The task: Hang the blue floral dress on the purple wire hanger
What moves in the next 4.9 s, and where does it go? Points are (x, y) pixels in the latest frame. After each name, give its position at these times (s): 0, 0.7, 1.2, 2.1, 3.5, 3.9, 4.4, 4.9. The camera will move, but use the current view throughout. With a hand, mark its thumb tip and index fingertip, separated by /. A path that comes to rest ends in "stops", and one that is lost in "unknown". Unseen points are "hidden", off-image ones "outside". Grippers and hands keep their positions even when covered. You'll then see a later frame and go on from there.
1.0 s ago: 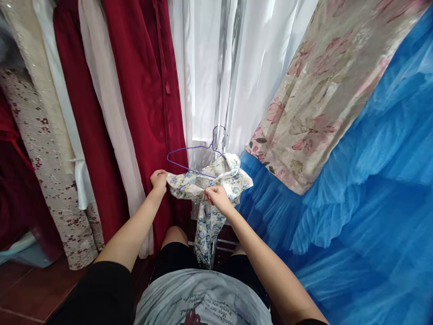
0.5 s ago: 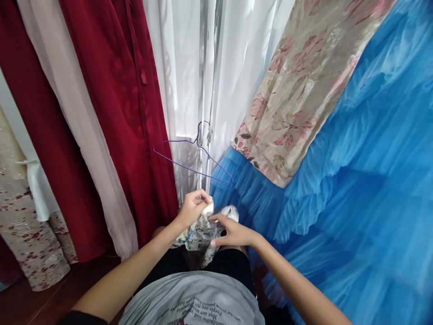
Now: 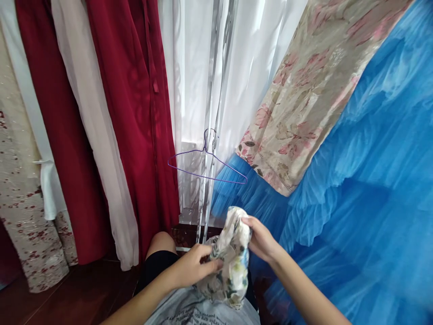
blue floral dress: (229, 257) (226, 215) (201, 218) (204, 212) (209, 209) (206, 220) (204, 208) (206, 209)
purple wire hanger: (207, 163) (207, 163) (207, 163) (201, 160) (228, 155) (209, 166) (212, 165) (212, 165)
left hand: (218, 258)/(219, 253) (204, 222)/(195, 228) (160, 196)/(161, 200) (181, 157)/(177, 161) (171, 171)/(186, 174) (183, 211)/(182, 206) (191, 221)/(192, 214) (193, 222)/(192, 214)
right hand: (239, 220)/(234, 224) (246, 170)/(246, 171) (229, 167)/(228, 169) (253, 173)/(241, 181) (244, 183)/(254, 162) (237, 191)/(239, 167) (204, 219)/(203, 233) (204, 224)/(205, 228)

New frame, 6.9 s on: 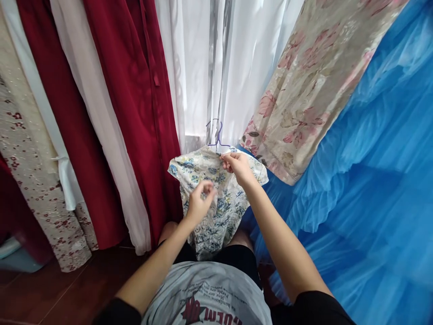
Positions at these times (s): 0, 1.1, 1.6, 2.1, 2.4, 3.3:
blue floral dress: (216, 199) (229, 203) (230, 229) (226, 228) (211, 210) (205, 207)
purple wire hanger: (218, 145) (218, 145) (218, 145) (218, 145) (218, 145) (221, 159)
left hand: (214, 190)/(214, 186) (197, 196)/(198, 202) (234, 203)/(236, 202) unknown
right hand: (221, 155)/(222, 161) (247, 199)/(249, 207) (236, 206)/(221, 210) (244, 214)/(242, 212) (235, 183)/(234, 178) (227, 179)/(232, 186)

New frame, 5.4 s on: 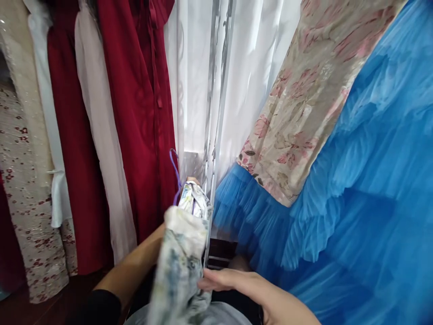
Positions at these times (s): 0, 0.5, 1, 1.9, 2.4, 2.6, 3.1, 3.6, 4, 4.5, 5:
blue floral dress: (181, 257) (192, 234) (197, 223) (202, 219) (201, 215) (201, 223) (200, 215) (207, 213) (211, 213) (209, 240) (227, 259)
right hand: outside/(214, 273) (237, 271)/(222, 268) (204, 229)/(207, 230) (207, 224)/(214, 235) (208, 172)/(210, 177) (210, 176)/(213, 182) (203, 198)/(205, 205) (205, 213)/(208, 221) (233, 215)/(233, 219) (228, 212)/(221, 217) (229, 241)/(228, 234)

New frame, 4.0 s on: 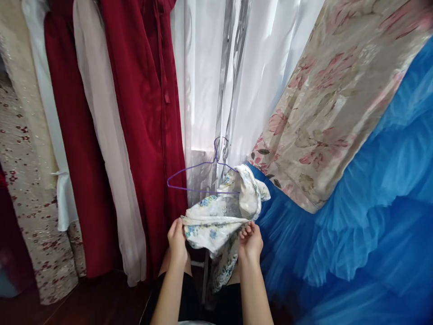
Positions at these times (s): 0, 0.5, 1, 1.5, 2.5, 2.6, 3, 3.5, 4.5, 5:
blue floral dress: (223, 221) (224, 255) (249, 282) (261, 249) (225, 236) (222, 230) (212, 217) (213, 226) (209, 225) (166, 262)
purple wire hanger: (208, 176) (208, 176) (208, 176) (208, 176) (208, 176) (208, 176) (212, 161) (217, 163) (198, 148) (168, 231)
left hand: (182, 217)/(183, 217) (215, 223)/(219, 221) (238, 268)/(241, 266) (236, 289)/(235, 265) (179, 227)/(177, 228) (170, 208)/(171, 207) (172, 165)/(175, 166) (183, 163)/(180, 161) (187, 161)/(180, 169) (232, 192)/(231, 195)
right hand: (249, 224)/(249, 228) (244, 222)/(236, 227) (252, 261)/(247, 250) (275, 211)/(273, 205) (255, 181)/(258, 178) (251, 183)/(253, 181) unknown

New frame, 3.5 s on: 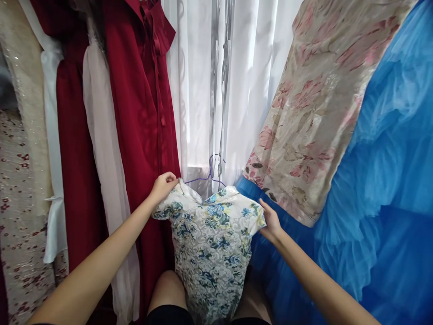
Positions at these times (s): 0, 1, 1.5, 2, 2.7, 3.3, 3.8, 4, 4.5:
blue floral dress: (211, 246) (206, 246) (160, 290) (222, 241) (212, 251) (212, 254) (220, 245) stops
purple wire hanger: (210, 181) (187, 170) (156, 261) (244, 191) (225, 198) stops
left hand: (180, 180)/(176, 179) (183, 179)/(177, 187) (226, 209)/(226, 212) (169, 211)/(188, 214) (194, 266)/(195, 256) (182, 265)/(188, 260) (225, 281)/(224, 275) (224, 275)/(224, 277) (226, 281)/(226, 288)
right hand: (256, 202)/(246, 208) (245, 190)/(237, 182) (224, 255)/(222, 211) (268, 216)/(275, 216) (228, 262)/(224, 277) (218, 264)/(219, 277) (222, 271)/(227, 283) (227, 269)/(231, 282) (226, 270)/(227, 283)

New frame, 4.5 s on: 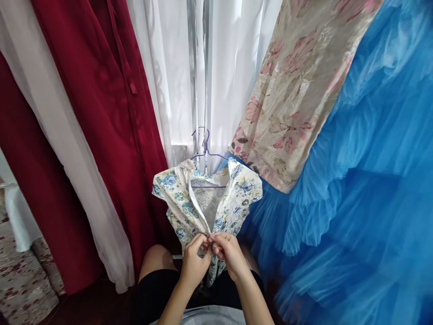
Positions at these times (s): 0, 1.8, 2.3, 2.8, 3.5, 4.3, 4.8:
blue floral dress: (206, 215) (209, 212) (222, 216) (234, 210) (228, 256) (262, 256) (199, 237)
right hand: (210, 235)/(211, 246) (214, 217)/(216, 226) (230, 219)/(226, 216) (232, 221)/(220, 222) (259, 244)/(244, 228) (329, 213)/(316, 214) (232, 184)/(228, 174)

